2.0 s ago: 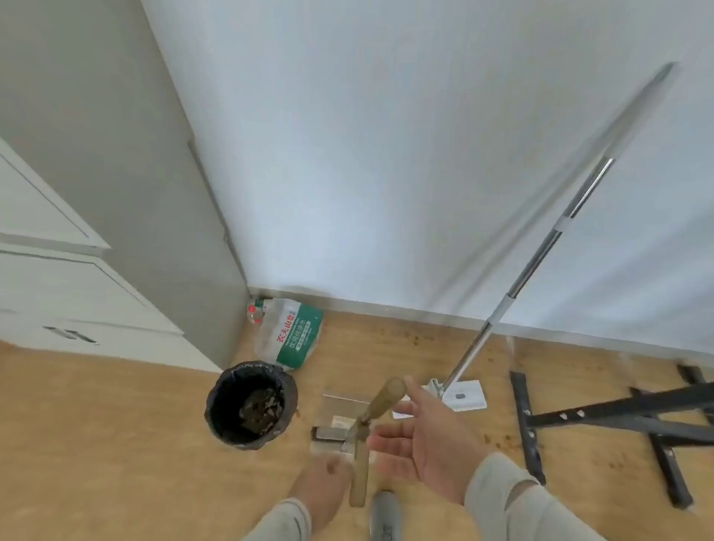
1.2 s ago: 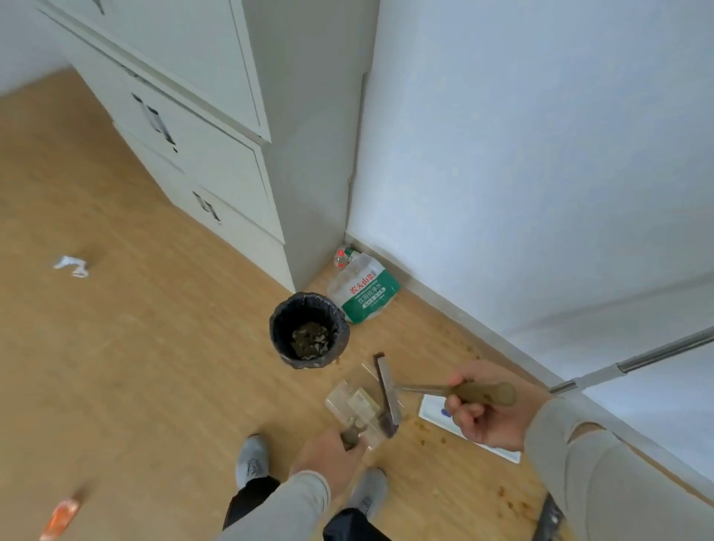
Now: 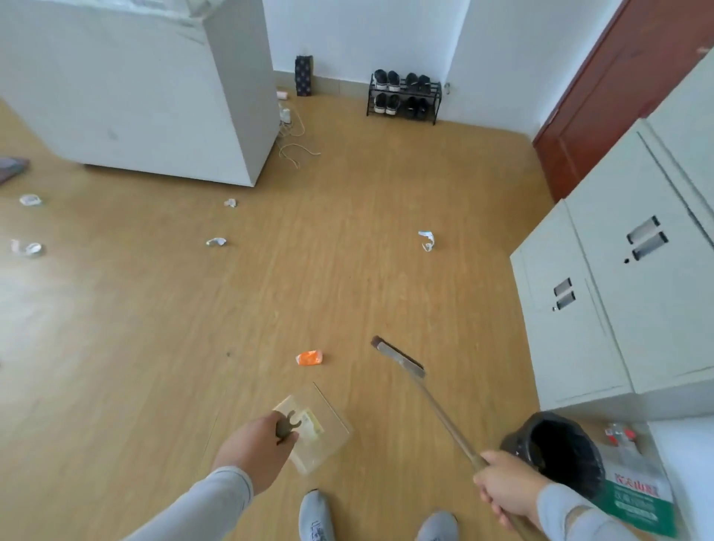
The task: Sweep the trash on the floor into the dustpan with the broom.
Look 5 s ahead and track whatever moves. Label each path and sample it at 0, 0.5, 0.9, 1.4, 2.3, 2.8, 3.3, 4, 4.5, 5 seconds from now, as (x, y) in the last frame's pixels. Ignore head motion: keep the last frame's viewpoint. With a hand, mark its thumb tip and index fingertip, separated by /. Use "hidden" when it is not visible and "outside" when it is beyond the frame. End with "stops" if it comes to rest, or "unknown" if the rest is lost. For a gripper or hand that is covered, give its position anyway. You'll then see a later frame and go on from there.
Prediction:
broom with wooden handle: (448, 426) (374, 345) (364, 364) (459, 282) (482, 177) (504, 157) (490, 163) (499, 141) (486, 147) (478, 146)
clear dustpan with long handle: (312, 428) (296, 382) (290, 374) (355, 293) (416, 168) (445, 152) (448, 155) (447, 144) (437, 145) (425, 147)
orange wrapper: (310, 358) (310, 358) (310, 370) (356, 308) (412, 177) (443, 158) (449, 160) (449, 149) (436, 150) (426, 152)
twisted white paper scrap: (427, 240) (427, 240) (427, 240) (427, 240) (427, 240) (427, 240) (427, 240) (456, 128) (448, 137) (422, 147)
left hand: (292, 428)/(286, 435) (272, 382)/(265, 388) (267, 374)/(259, 381) (325, 288)/(317, 292) (399, 161)/(394, 164) (436, 147)/(430, 152) (436, 151)/(428, 155) (432, 140)/(429, 142) (428, 141)/(421, 146) (417, 147)/(413, 152)
right hand: (484, 480)/(474, 462) (396, 364)/(388, 358) (402, 373)/(392, 375) (501, 316)/(498, 319) (491, 191)/(490, 196) (516, 165)/(510, 166) (503, 166)/(496, 175) (512, 140)/(506, 146) (497, 149)/(489, 155) (494, 144)/(490, 154)

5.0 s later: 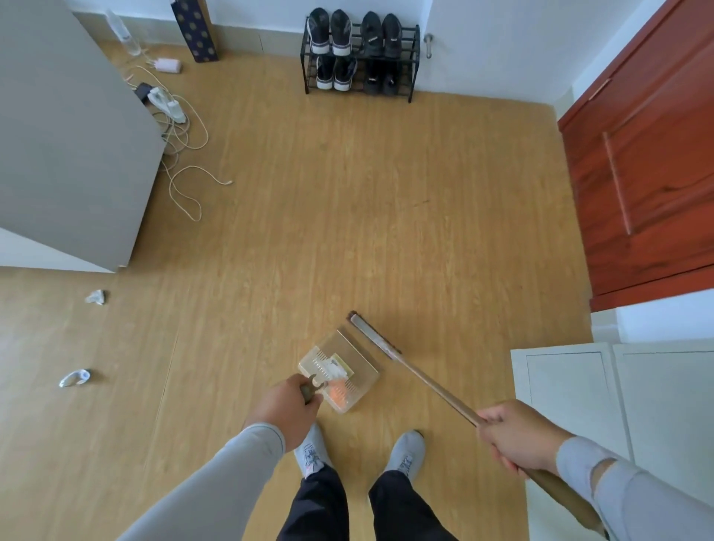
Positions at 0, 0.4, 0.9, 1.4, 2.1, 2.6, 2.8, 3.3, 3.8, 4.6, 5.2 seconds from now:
broom with wooden handle: (452, 399) (448, 368) (413, 272) (453, 143) (419, 40) (353, 5) (344, 9) outside (333, 7) (425, 5) outside
clear dustpan with long handle: (338, 370) (329, 376) (270, 296) (325, 143) (317, 36) (284, 19) (287, 20) (284, 11) (281, 14) (349, 3) (359, 4)
orange wrapper: (338, 393) (326, 400) (268, 324) (328, 164) (322, 52) (286, 29) (289, 29) (285, 19) (284, 20) (346, 11) (358, 12)
twisted white paper scrap: (331, 368) (322, 373) (264, 295) (319, 142) (312, 38) (279, 25) (281, 24) (278, 15) (275, 17) (343, 8) (353, 6)
left hand: (316, 390)/(311, 386) (291, 385)/(287, 381) (229, 300)/(225, 302) (273, 132)/(263, 136) (276, 26)/(270, 35) (268, 14)/(264, 24) (271, 18)/(266, 24) (267, 11)/(262, 16) (263, 11)/(259, 17) outside/(330, 4) (348, 4)/(344, 11)
right hand: (486, 430)/(478, 434) (472, 398)/(471, 376) (439, 299)/(435, 298) (469, 165)/(466, 168) (436, 46)/(432, 60) (367, 6)/(368, 22) (355, 12)/(352, 25) outside/(356, 0) outside/(341, 11) (436, 8)/(432, 23) (442, 1)/outside

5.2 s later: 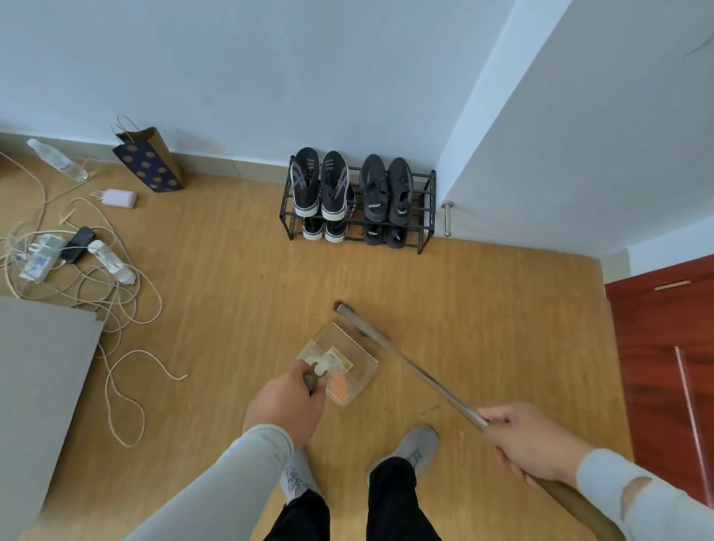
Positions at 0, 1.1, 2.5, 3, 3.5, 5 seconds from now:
broom with wooden handle: (452, 399) (572, 387) (560, 399) (579, 463) outside outside
clear dustpan with long handle: (339, 364) (448, 369) (454, 363) (437, 400) outside hidden
orange wrapper: (337, 386) (443, 389) (449, 385) (430, 425) outside outside
twisted white paper scrap: (329, 361) (441, 367) (446, 361) (428, 399) outside hidden
left hand: (320, 376)/(313, 378) (429, 369)/(423, 372) (436, 365)/(428, 364) (417, 405)/(406, 395) outside unknown
right hand: (488, 429)/(468, 413) (583, 415)/(570, 422) (579, 434)/(569, 444) (619, 495)/(598, 478) outside outside

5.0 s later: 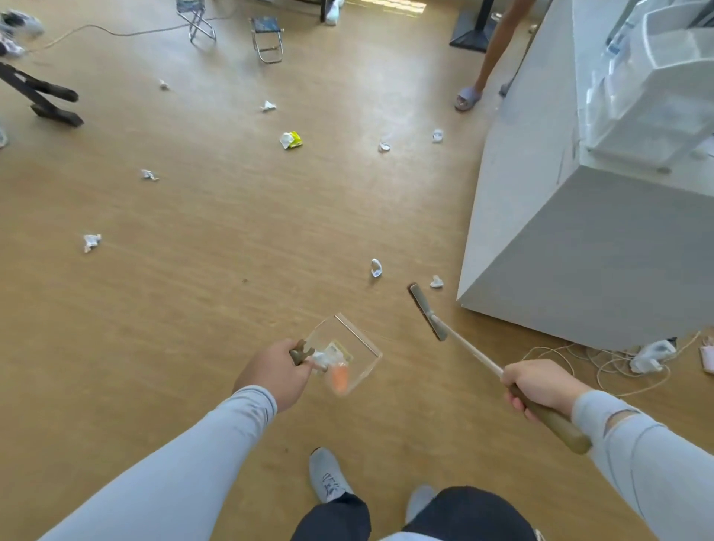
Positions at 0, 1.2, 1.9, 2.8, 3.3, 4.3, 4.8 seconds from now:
broom with wooden handle: (485, 360) (448, 239) (450, 211) (424, 209) (424, 193) (460, 94) (467, 56)
clear dustpan with long handle: (340, 354) (375, 236) (367, 226) (359, 217) (347, 215) (388, 84) (400, 57)
orange wrapper: (339, 377) (373, 247) (369, 237) (361, 229) (348, 230) (390, 97) (403, 67)
twisted white paper scrap: (329, 357) (368, 236) (361, 225) hidden hidden hidden hidden
small crumpled white paper: (436, 282) (423, 216) (351, 227) hidden hidden hidden hidden
curled white paper scrap: (376, 268) (376, 268) (376, 268) (355, 219) (339, 216) (383, 88) (396, 59)
left hand: (309, 355)/(306, 348) (350, 236)/(345, 235) (340, 227)/(335, 228) (344, 216)/(339, 219) (340, 217)/(338, 221) (368, 79)/(367, 82) (383, 51)/(382, 55)
right hand: (515, 389)/(510, 396) (460, 257)/(457, 258) (467, 221)/(460, 222) (438, 218)/(436, 224) (445, 196)/(437, 203) (477, 102)/(473, 105) (480, 60)/(478, 63)

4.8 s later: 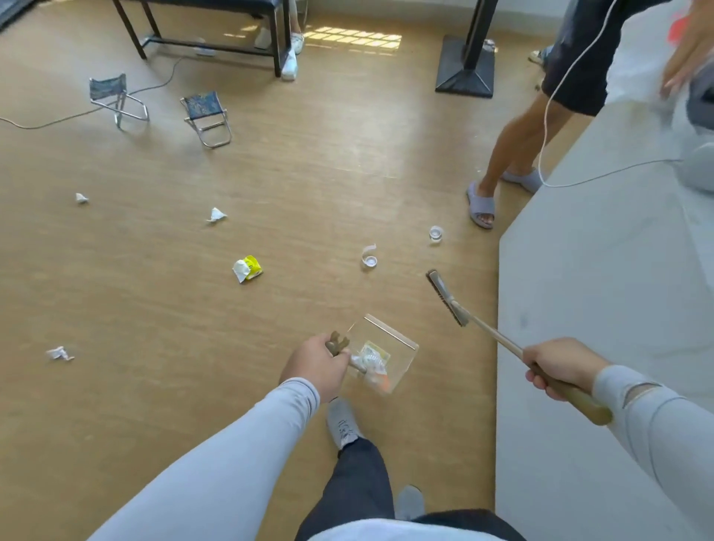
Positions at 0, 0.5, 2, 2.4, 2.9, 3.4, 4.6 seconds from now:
broom with wooden handle: (505, 342) (490, 236) (473, 184) (430, 169) (430, 188) (414, 189) (256, 148)
clear dustpan with long handle: (377, 354) (388, 258) (397, 215) (370, 205) (352, 204) (346, 209) (205, 216)
orange wrapper: (385, 383) (391, 277) (401, 228) (379, 217) hidden hidden (224, 222)
curled white paper scrap: (370, 360) (381, 283) hidden hidden hidden hidden hidden
white plastic cap with ring: (436, 234) (436, 234) (393, 209) (364, 198) (341, 198) (335, 202) (188, 217)
white plastic cap with pull strip: (369, 260) (369, 260) (369, 260) (369, 260) (354, 201) (345, 211) hidden
left hand: (344, 347)/(343, 348) (367, 258)/(366, 259) (385, 219)/(378, 222) (350, 214)/(347, 217) (348, 208)/(344, 214) (347, 210)/(341, 215) (193, 229)/(192, 236)
right hand: (536, 366)/(532, 374) (511, 247)/(507, 254) (493, 187)/(486, 191) (444, 173)/(440, 177) (452, 180)/(449, 190) (429, 185)/(426, 191) (269, 141)/(276, 150)

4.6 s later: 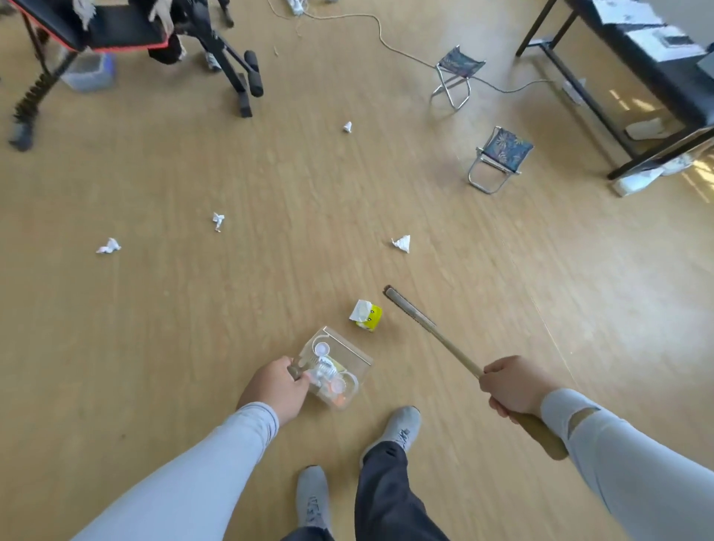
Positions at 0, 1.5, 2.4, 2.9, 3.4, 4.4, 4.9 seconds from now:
broom with wooden handle: (469, 364) (486, 285) (479, 186) (457, 180) (476, 165) (471, 172) (464, 179)
clear dustpan with long handle: (334, 367) (361, 293) (375, 198) (381, 183) stops
orange wrapper: (339, 398) (363, 317) hidden hidden hidden hidden hidden
white plastic cap with ring: (321, 348) (346, 281) (362, 189) (370, 179) (370, 173) (362, 180) (363, 181)
yellow and white wrapper: (366, 315) (363, 291) (378, 196) (385, 184) (384, 179) (383, 185) (383, 185)
triangular crumpled white tissue: (402, 243) (402, 243) (402, 243) (406, 159) (385, 170) (382, 173) (391, 169)
left hand: (307, 371)/(299, 374) (331, 297)/(322, 297) (366, 196)/(356, 199) (379, 190)/(375, 194) stops
right hand: (490, 386)/(487, 396) (512, 299)/(502, 300) (499, 198)/(496, 203) (474, 187)/(472, 191) (504, 163)/(500, 175) (496, 168)/(486, 175) (480, 178)/(479, 188)

